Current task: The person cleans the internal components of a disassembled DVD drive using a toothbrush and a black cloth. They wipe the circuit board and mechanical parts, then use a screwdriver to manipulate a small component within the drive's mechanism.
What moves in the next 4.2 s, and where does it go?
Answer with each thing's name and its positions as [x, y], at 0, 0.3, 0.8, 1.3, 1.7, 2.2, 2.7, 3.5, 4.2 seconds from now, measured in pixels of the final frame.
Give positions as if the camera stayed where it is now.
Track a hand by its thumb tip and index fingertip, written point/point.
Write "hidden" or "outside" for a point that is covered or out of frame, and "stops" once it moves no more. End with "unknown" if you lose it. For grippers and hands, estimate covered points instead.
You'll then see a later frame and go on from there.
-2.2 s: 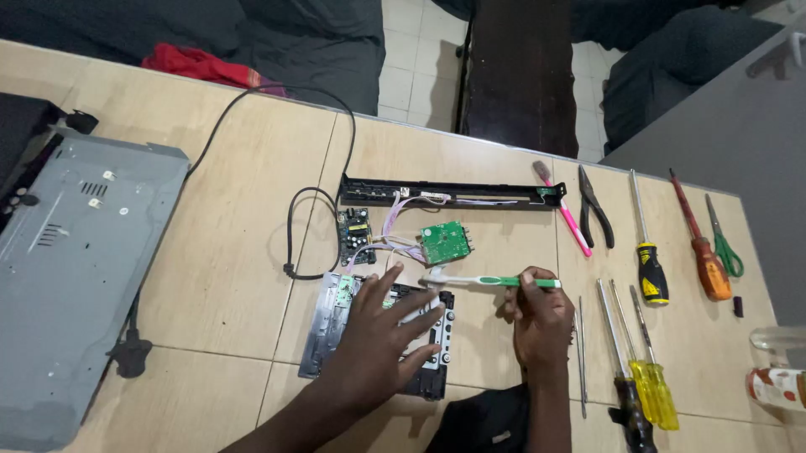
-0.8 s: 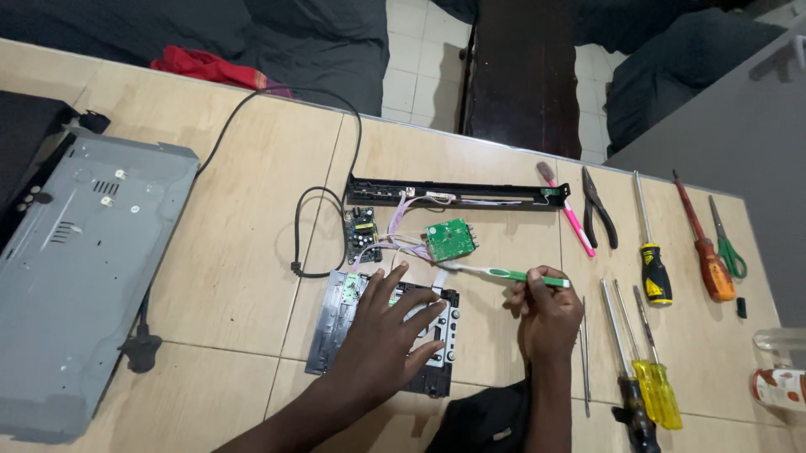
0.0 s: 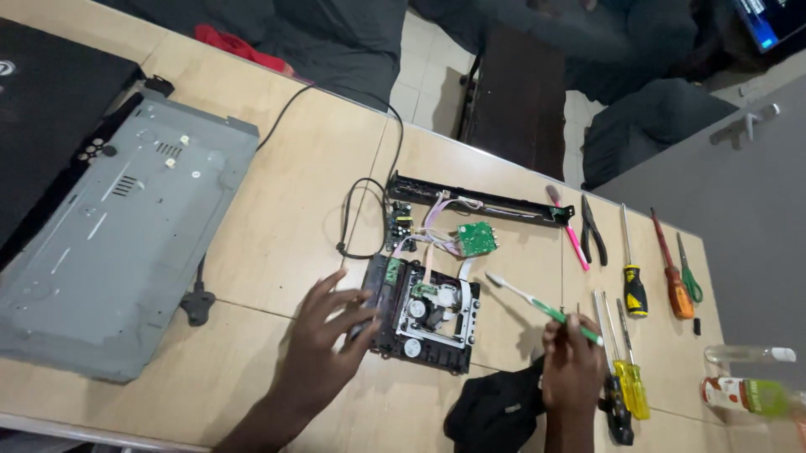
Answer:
green and white toothbrush: [542, 307] [495, 362] [470, 369] [491, 406] [504, 306] [498, 300] stops
black cloth: [494, 408] [494, 408] [494, 408] [494, 408] [494, 408] [487, 423] [479, 435] [475, 424] [444, 400]
left hand: [377, 324]/[377, 310] [289, 377]/[284, 352] [272, 379]/[283, 367] [273, 381]/[261, 411] [321, 357]/[318, 343] [402, 371]/[403, 317] [414, 375]/[415, 305] [413, 360]/[414, 298] [419, 354]/[410, 287]
right hand: [575, 320]/[571, 318] [510, 382]/[511, 368] [478, 395]/[480, 386] [514, 440]/[504, 426] [502, 331]/[518, 312] [483, 416]/[509, 395] [502, 373]/[529, 371] [527, 365]/[529, 350] [464, 326]/[467, 319]

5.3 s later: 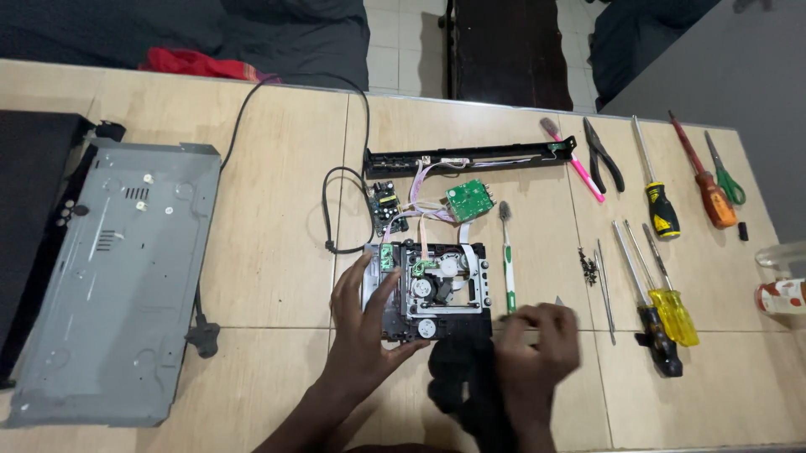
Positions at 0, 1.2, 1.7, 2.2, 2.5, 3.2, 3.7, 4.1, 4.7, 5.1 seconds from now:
black cloth: [466, 384] [523, 355] [660, 385] [747, 382] [718, 392] [670, 378] stops
black DVD drive mechanism: [427, 292] [427, 292] [427, 292] [427, 292] [427, 292] [427, 292] [426, 293] [424, 294] [437, 295] [444, 296]
left hand: [432, 339]/[399, 272] [418, 350]/[361, 263] [401, 302]/[409, 278] [410, 304]/[425, 281] [411, 306]/[426, 281] [413, 307]/[422, 270] [416, 307]/[425, 269] [396, 361]/[375, 242] [414, 355]/[382, 244] [420, 355]/[378, 257]
right hand: [529, 318]/[518, 316] [543, 371]/[557, 354] [681, 386]/[730, 343] outside [730, 402]/[790, 390] [523, 314]/[523, 312] [502, 313]/[504, 298] [512, 336]/[513, 316] [533, 355]/[525, 319] [525, 348]/[534, 317]

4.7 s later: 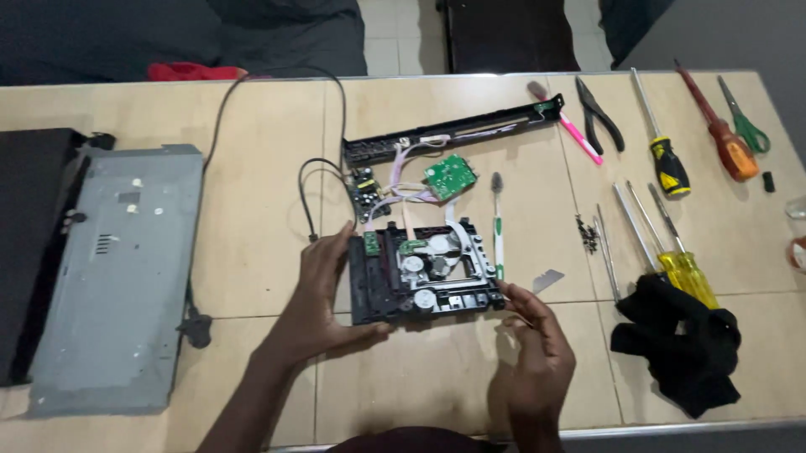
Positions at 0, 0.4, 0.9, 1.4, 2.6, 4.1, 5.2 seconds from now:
black DVD drive mechanism: [424, 273] [424, 277] [422, 274] [424, 257] [417, 235] [414, 224] [416, 235]
left hand: [389, 331]/[352, 222] [395, 330]/[352, 236] [370, 296]/[360, 251] [348, 280]/[363, 259] [341, 246]/[344, 283] [342, 237]/[360, 256] [364, 251]/[358, 248]
right hand: [519, 325]/[510, 289] [508, 319]/[517, 286] [508, 287]/[520, 266] [503, 258]/[519, 241] [484, 239]/[469, 231] [482, 238]/[480, 218] [478, 246]/[478, 223]

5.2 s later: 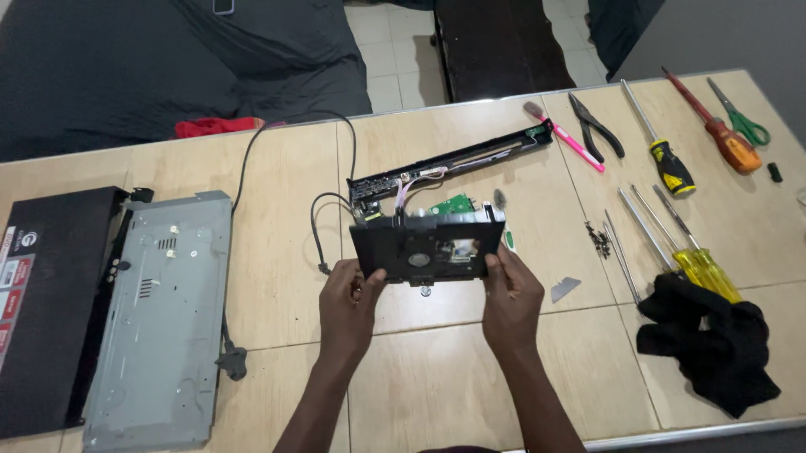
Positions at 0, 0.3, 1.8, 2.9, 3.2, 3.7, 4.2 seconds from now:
black DVD drive mechanism: [428, 250] [415, 276] [401, 273] [384, 288] [388, 285] [362, 287] [334, 255]
green circuit board: [453, 206] [453, 206] [453, 206] [443, 218] [443, 228] [437, 266] [389, 300]
left hand: [380, 270]/[375, 267] [354, 290]/[369, 260] [344, 262]/[362, 244] [350, 268]/[349, 251] [343, 255]/[353, 243] [321, 242]/[342, 241] [308, 220]/[320, 221]
right hand: [487, 255]/[485, 233] [488, 287]/[477, 252] [422, 304]/[442, 314] [456, 244]/[450, 199] [452, 255]/[459, 211] [427, 292]/[456, 268] [375, 331]/[409, 326]

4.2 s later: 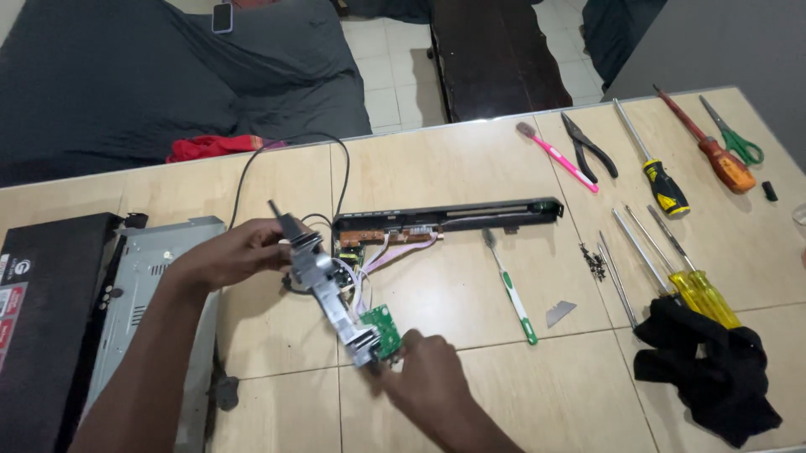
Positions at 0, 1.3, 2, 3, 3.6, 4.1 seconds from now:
black DVD drive mechanism: [325, 287] [425, 279] [432, 303] [441, 317] stops
green circuit board: [382, 332] [377, 344] stops
left hand: [299, 252]/[311, 253] [391, 238]/[389, 245] [421, 249]/[400, 255] [447, 269]/[420, 241] [370, 244]/[367, 245] [389, 373]/[349, 341]
right hand: [367, 364]/[403, 356] [487, 318]/[501, 341] [480, 348]/[488, 378] [490, 349]/[474, 389] [486, 353]/[475, 393] [486, 347]/[477, 396]

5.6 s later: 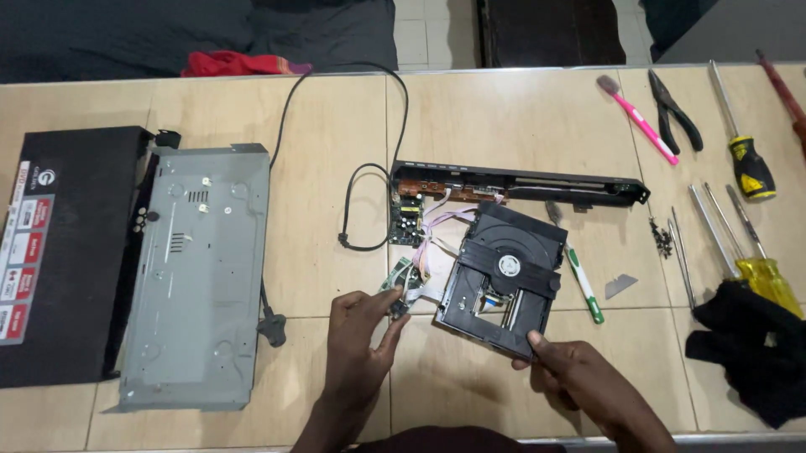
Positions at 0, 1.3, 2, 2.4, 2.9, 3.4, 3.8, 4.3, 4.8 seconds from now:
small round dark component: hidden hidden [488, 335] [483, 302] [470, 299] [479, 296] [480, 301] [480, 303] [458, 257]
left hand: [408, 317]/[397, 290] [474, 362]/[466, 362] [496, 355]/[494, 319] [467, 323]/[466, 300] [457, 300]/[464, 288] [462, 301]/[477, 279] [471, 312]/[481, 289] [474, 320]/[482, 312] [475, 318]/[458, 285]
right hand: [533, 331]/[514, 372] [590, 341]/[574, 326] [502, 331]/[507, 341] [504, 295]/[476, 299] [480, 310]/[471, 298] [494, 300]/[489, 302] [495, 305]/[487, 304] [484, 310]/[483, 301] [467, 254]/[465, 248]

